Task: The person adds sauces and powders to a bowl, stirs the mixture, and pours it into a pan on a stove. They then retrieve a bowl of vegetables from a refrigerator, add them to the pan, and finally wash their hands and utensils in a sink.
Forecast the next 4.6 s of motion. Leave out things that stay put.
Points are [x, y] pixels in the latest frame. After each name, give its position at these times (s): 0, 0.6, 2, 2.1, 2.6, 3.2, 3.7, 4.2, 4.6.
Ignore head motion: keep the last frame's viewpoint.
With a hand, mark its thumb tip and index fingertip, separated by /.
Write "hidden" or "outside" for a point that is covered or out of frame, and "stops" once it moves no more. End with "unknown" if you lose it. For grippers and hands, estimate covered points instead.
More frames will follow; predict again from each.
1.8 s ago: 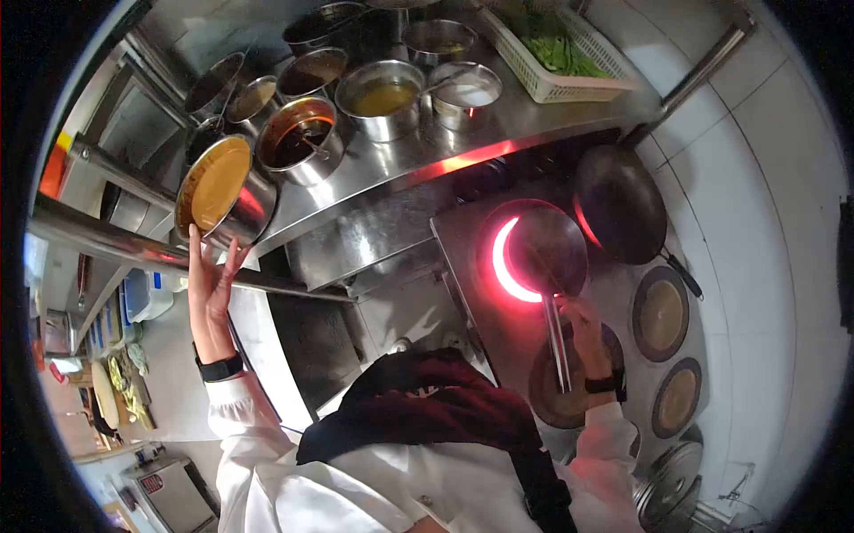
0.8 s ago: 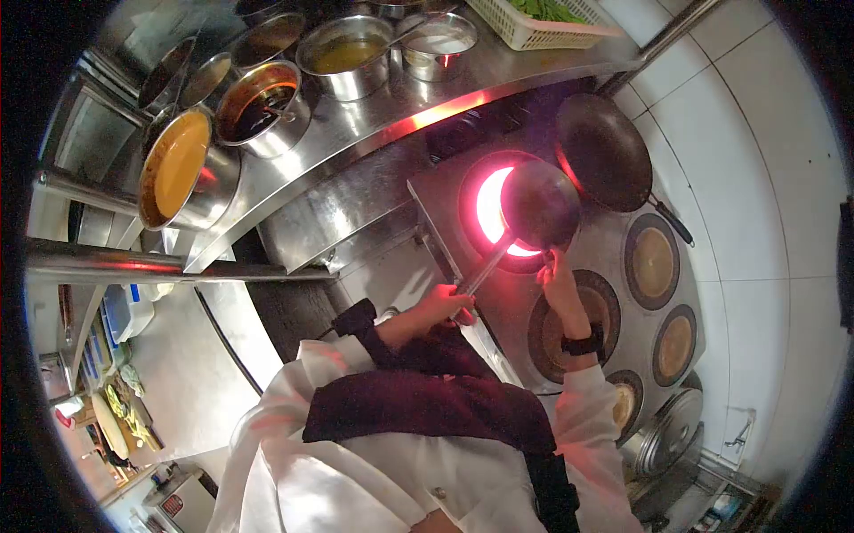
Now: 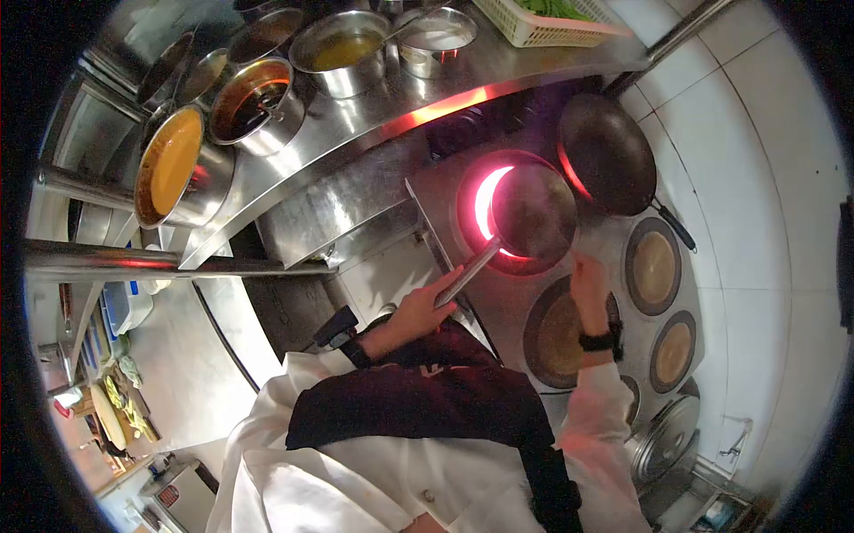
long-handled saucepan: [532, 211] [533, 211] [534, 213] [534, 214] [534, 214] [536, 215] [536, 218] [531, 225] [430, 229]
long flat-handled sauce spoon: hidden [571, 239] hidden hidden [554, 244] [558, 242] [561, 243] [571, 254] [539, 178]
left hand: [453, 307]/[461, 267] [456, 308]/[460, 267] [457, 310]/[462, 270] [459, 309]/[463, 269] [460, 312]/[463, 270] [462, 310]/[466, 268] [461, 311]/[465, 269] [466, 314]/[464, 270] [404, 300]/[402, 278]
right hand: [577, 265]/[573, 254] [584, 267]/[578, 257] [575, 252]/[571, 242] [563, 252]/[560, 243] [563, 288]/[564, 272] [569, 295]/[570, 277] [568, 297]/[570, 281] [582, 297]/[577, 283] [575, 255]/[561, 229]

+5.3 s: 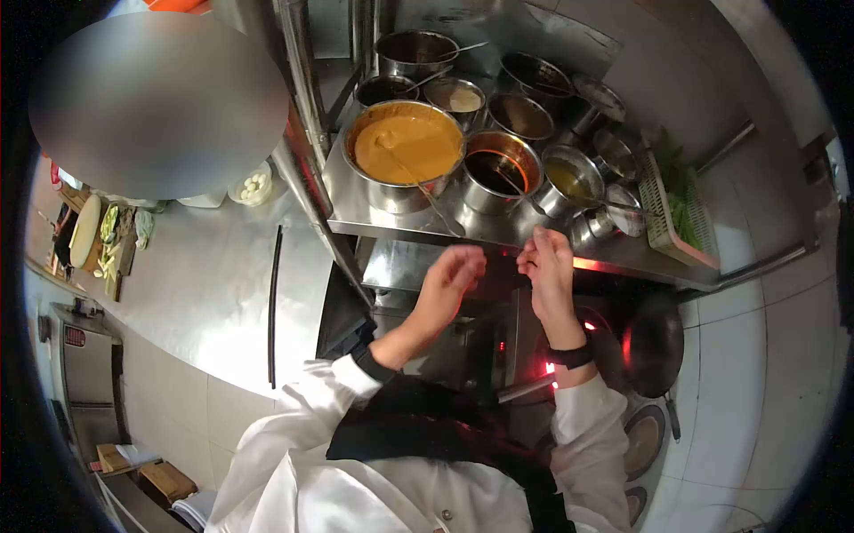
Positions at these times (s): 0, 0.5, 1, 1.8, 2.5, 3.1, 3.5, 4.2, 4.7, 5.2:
steel pot of dark chili oil: [500, 171] [502, 171] [539, 268] [588, 341] [607, 355] [618, 358] [609, 349] [587, 346] [606, 351] [548, 228]
thin metal chili oil spoon: [514, 188] [523, 191] [564, 298] [607, 371] [616, 389] [624, 391] [654, 389] [634, 384] [623, 372] [579, 235]
left hand: [479, 266]/[484, 256] [481, 182]/[478, 190] [506, 279]/[500, 281] [556, 345]/[552, 346] [576, 358]/[574, 358] [588, 358]/[584, 360] [577, 349]/[575, 349] [547, 347]/[546, 346] [567, 351]/[562, 351] [509, 238]/[501, 243]
right hand: [534, 225]/[526, 228] [553, 207]/[540, 200] [605, 329]/[591, 317] [637, 405]/[624, 402] [635, 416]/[626, 415] [652, 413]/[635, 413] [667, 420]/[658, 415] [635, 410]/[628, 405] [656, 394]/[641, 385] [643, 391]/[627, 371]

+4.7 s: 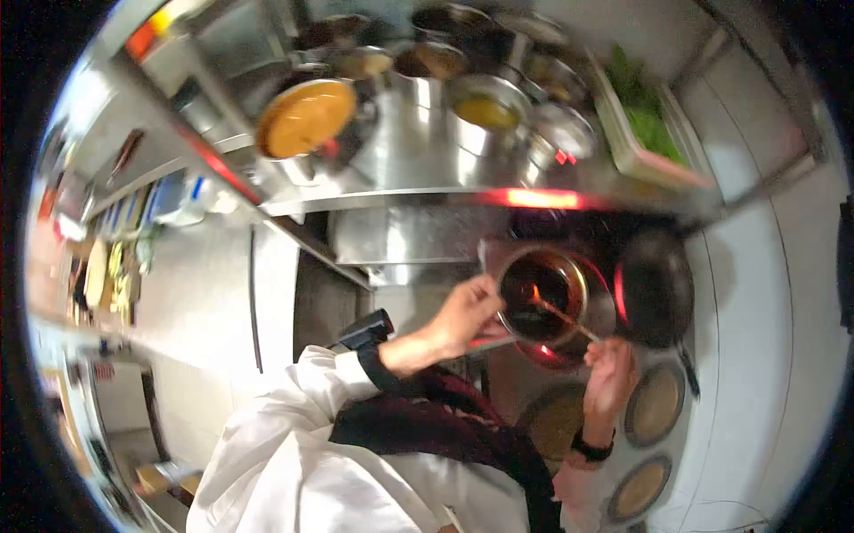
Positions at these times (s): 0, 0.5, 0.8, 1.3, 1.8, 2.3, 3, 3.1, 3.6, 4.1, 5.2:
steel pot of dark chili oil: [542, 294] [380, 154] [361, 118] [99, 372] hidden hidden hidden hidden hidden hidden hidden
thin metal chili oil spoon: [566, 318] [455, 156] [455, 156] hidden hidden hidden hidden hidden hidden hidden hidden
brown cleaning rag: hidden hidden hidden hidden [77, 355] [114, 267] [105, 308] [111, 326] [117, 290] [134, 261] [134, 261]
left hand: [501, 299]/[494, 299] [381, 180]/[373, 186] [370, 146]/[378, 147] [113, 384]/[123, 357] [131, 437]/[135, 416] [109, 380]/[116, 375] [89, 331]/[96, 325] [92, 329]/[98, 320] [86, 337]/[94, 324] [98, 393]/[103, 386] [109, 409]/[112, 405]
right hand: [632, 347]/[613, 337] [613, 344]/[593, 320] [599, 320]/[582, 297] [237, 428]/[239, 385] [129, 395]/[124, 382] [122, 276]/[121, 263] [101, 312]/[100, 306] [99, 333]/[97, 326] [103, 303]/[104, 296] [112, 340]/[112, 337] [133, 347]/[135, 345]

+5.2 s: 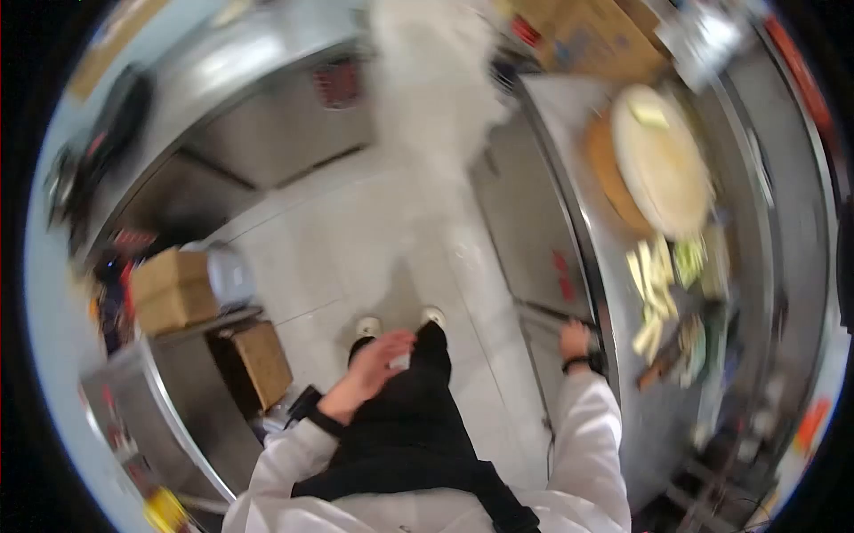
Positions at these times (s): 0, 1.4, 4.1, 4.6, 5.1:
steel refrigerator door: [527, 220] [371, 249] [625, 521] hidden hidden
clear plastic bowl: hidden [599, 285] hidden outside outside
bunch of noodles, mushrooms and vegetables: hidden [598, 282] hidden outside outside
left hand: [395, 346]/[408, 338] [329, 270]/[330, 266] unknown
right hand: [563, 331]/[564, 329] [595, 293]/[593, 289] unknown

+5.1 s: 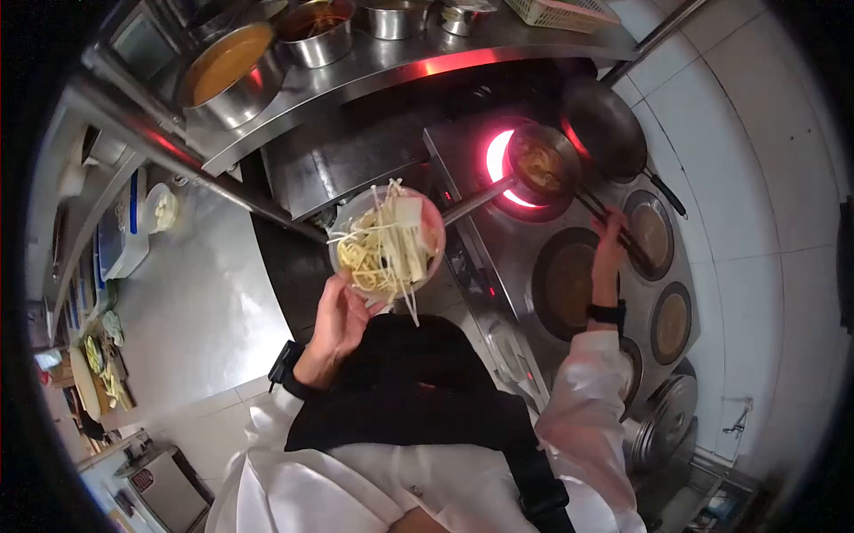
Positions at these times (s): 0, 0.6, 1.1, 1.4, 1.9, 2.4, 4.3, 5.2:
clear plastic bowl: [387, 243] [426, 194] [448, 149] [490, 127] [518, 138] [543, 146] hidden [192, 278]
bunch of noodles, mushrooms and vegetables: [386, 244] [438, 186] [465, 141] [511, 119] [549, 129] hidden hidden [533, 129]
pair of long dark chopsticks: [614, 229] [628, 212] [632, 208] [630, 218] [644, 226] [649, 223] hidden [618, 195]
left hand: [344, 270]/[370, 256] [409, 202]/[423, 196] [437, 153]/[443, 152] [489, 123]/[486, 123] [538, 136]/[512, 115] [545, 161]/[554, 127] [165, 210]/[165, 213] [441, 155]/[447, 146]
right hand: [615, 215]/[608, 208] [627, 197]/[614, 198] [624, 190]/[611, 190] [616, 198]/[604, 197] [650, 220]/[642, 219] [654, 214]/[643, 215] [583, 114]/[592, 120] [618, 180]/[606, 177]

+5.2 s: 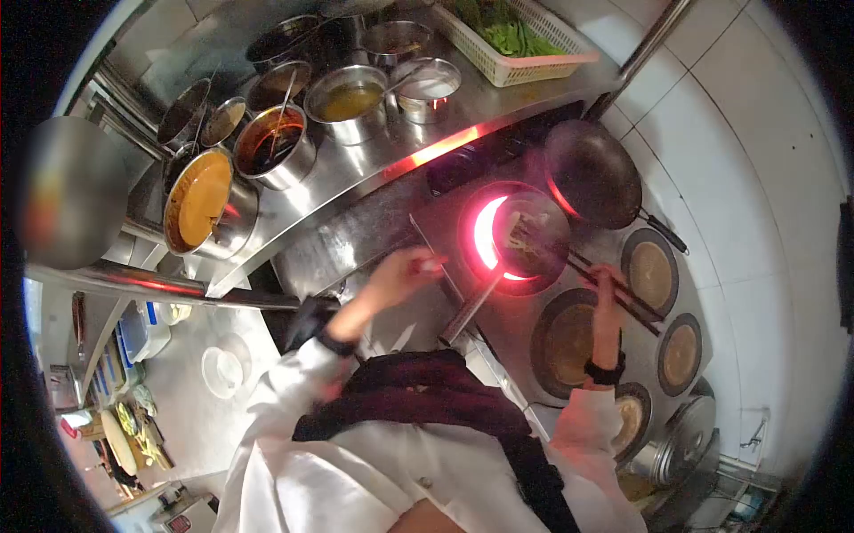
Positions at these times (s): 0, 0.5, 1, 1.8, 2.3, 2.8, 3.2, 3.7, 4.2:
pair of long dark chopsticks: [614, 289] [609, 262] [256, 407] hidden hidden hidden hidden hidden hidden
left hand: [437, 277]/[441, 263] [355, 304]/[353, 291] [220, 413]/[227, 409] outside outside outside outside outside outside
right hand: [613, 274]/[601, 271] [618, 266]/[616, 255] [300, 395]/[295, 388] [193, 477]/[185, 475] outside outside outside outside outside

